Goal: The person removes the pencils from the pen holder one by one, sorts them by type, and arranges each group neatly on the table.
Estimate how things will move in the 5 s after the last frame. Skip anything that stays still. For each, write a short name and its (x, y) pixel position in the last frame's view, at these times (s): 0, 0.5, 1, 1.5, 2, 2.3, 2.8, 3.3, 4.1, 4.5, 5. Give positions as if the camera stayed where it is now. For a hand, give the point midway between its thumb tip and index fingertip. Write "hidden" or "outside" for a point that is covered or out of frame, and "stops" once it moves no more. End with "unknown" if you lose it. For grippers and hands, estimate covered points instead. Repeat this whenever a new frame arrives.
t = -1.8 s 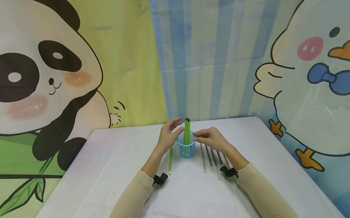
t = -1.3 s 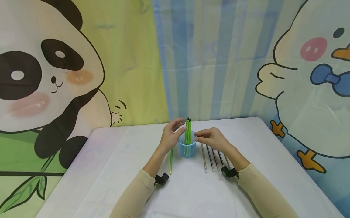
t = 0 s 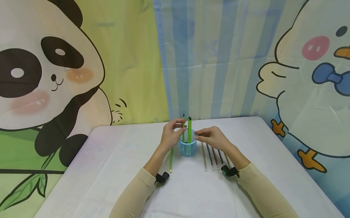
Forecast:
green pencil: (184, 131) (172, 118) (162, 117) (160, 129) (163, 140) (163, 146) (165, 152) (165, 154) (165, 156) stops
left hand: (185, 125) (169, 111) (160, 111) (160, 120) (165, 132) (165, 139) (167, 145) (168, 147) (168, 151) (168, 150) (170, 132)

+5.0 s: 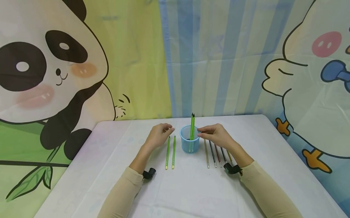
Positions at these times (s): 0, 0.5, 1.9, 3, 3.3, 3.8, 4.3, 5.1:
green pencil: hidden hidden (192, 132) (189, 132) (188, 132) (187, 132) (186, 130) (185, 124)
left hand: (173, 129) (175, 117) (194, 124) (189, 124) (189, 125) (188, 125) (187, 122) (185, 118)

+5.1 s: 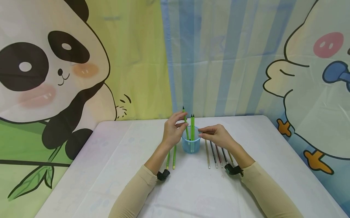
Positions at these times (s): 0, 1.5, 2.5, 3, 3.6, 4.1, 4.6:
green pencil: (186, 125) (172, 118) (164, 139) (163, 145) (163, 150) (164, 151) (163, 154)
left hand: (187, 119) (170, 111) (167, 132) (165, 138) (165, 142) (165, 145) (165, 148)

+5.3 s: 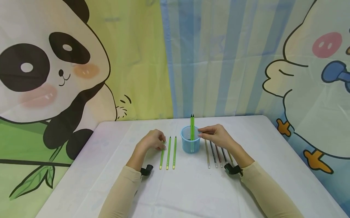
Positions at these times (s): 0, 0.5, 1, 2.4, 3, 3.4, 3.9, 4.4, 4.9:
green pencil: (191, 133) (191, 133) (191, 133) (191, 133) (190, 132) (186, 126) (152, 111) (154, 133) (155, 151)
left hand: (163, 146) (169, 121) (181, 118) (191, 122) (190, 123) (185, 117) (148, 101) (154, 122) (158, 141)

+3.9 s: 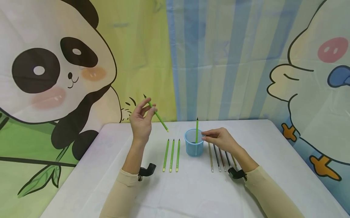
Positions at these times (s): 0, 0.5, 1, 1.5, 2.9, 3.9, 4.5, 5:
green pencil: (156, 113) (158, 135) (158, 153) (158, 154) (162, 151) stops
green pencil: (197, 136) (197, 136) (197, 136) (197, 136) (197, 136) (197, 136) (197, 136) (189, 126)
left hand: (152, 104) (158, 124) (162, 143) (162, 146) (174, 128) (194, 123) (197, 127) (189, 118)

